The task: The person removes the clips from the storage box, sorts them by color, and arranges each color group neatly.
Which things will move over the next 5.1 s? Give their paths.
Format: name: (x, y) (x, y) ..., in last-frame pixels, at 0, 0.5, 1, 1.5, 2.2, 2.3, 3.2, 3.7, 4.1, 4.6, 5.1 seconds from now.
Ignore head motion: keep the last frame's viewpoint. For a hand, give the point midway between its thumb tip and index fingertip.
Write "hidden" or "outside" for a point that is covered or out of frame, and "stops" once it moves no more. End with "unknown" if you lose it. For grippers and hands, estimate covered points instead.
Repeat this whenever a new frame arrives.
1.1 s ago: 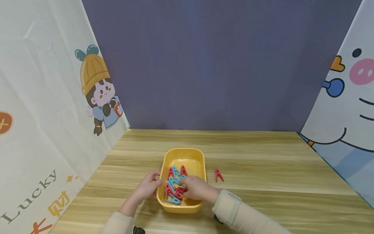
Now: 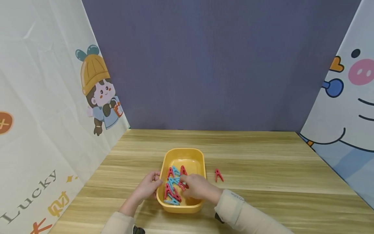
red plastic clip: (183, 186) (184, 182) (189, 177) (195, 169) (206, 160) (208, 160) (220, 157) (225, 159) (228, 162) (229, 165) (230, 167)
right hand: (183, 192) (184, 187) (188, 180) (196, 172) (207, 162) (209, 162) (220, 159) (225, 160) (229, 163) (230, 165) (231, 168)

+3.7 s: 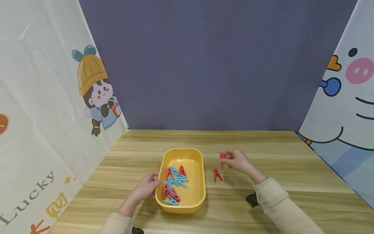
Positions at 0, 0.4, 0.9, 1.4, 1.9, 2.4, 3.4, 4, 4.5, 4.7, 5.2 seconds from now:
red plastic clip: (223, 159) (226, 162) (228, 164) (228, 167) (228, 169) (228, 171) stops
right hand: (223, 160) (227, 162) (229, 165) (229, 168) (230, 171) (229, 172) (230, 174) (231, 174) (231, 164) (229, 161) (221, 155)

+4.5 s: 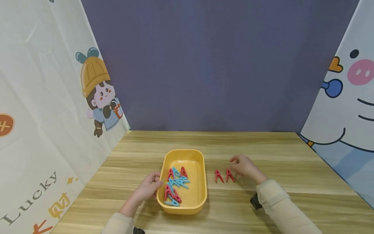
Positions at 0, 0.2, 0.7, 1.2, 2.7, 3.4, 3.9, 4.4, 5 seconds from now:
right hand: (232, 165) (230, 162) (223, 156) (214, 154) (186, 167) (180, 177) (178, 183) (176, 190) (175, 198)

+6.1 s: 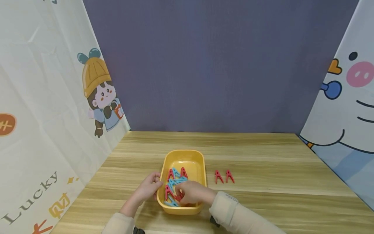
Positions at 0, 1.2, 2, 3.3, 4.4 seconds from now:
red plastic clip: (179, 196) (186, 181) (190, 173) (204, 162) (218, 159)
right hand: (181, 203) (183, 186) (186, 178) (202, 163) (217, 161)

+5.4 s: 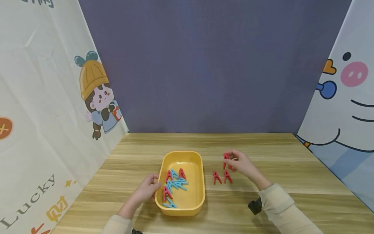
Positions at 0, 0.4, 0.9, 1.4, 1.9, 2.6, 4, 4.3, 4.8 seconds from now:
red plastic clip: (227, 160) (229, 161) (231, 162) (232, 164) (234, 167) (236, 170) (238, 176) stops
right hand: (226, 159) (228, 159) (230, 160) (232, 164) (234, 166) (235, 168) (239, 176) stops

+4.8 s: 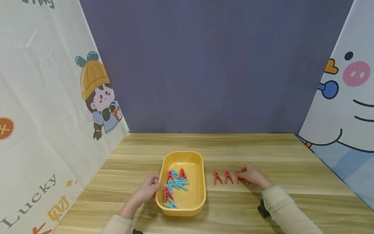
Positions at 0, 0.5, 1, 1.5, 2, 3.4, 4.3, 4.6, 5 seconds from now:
right hand: (241, 177) (241, 172) (237, 166) (225, 159) (215, 157) (193, 162) (181, 171) (179, 174) (175, 180)

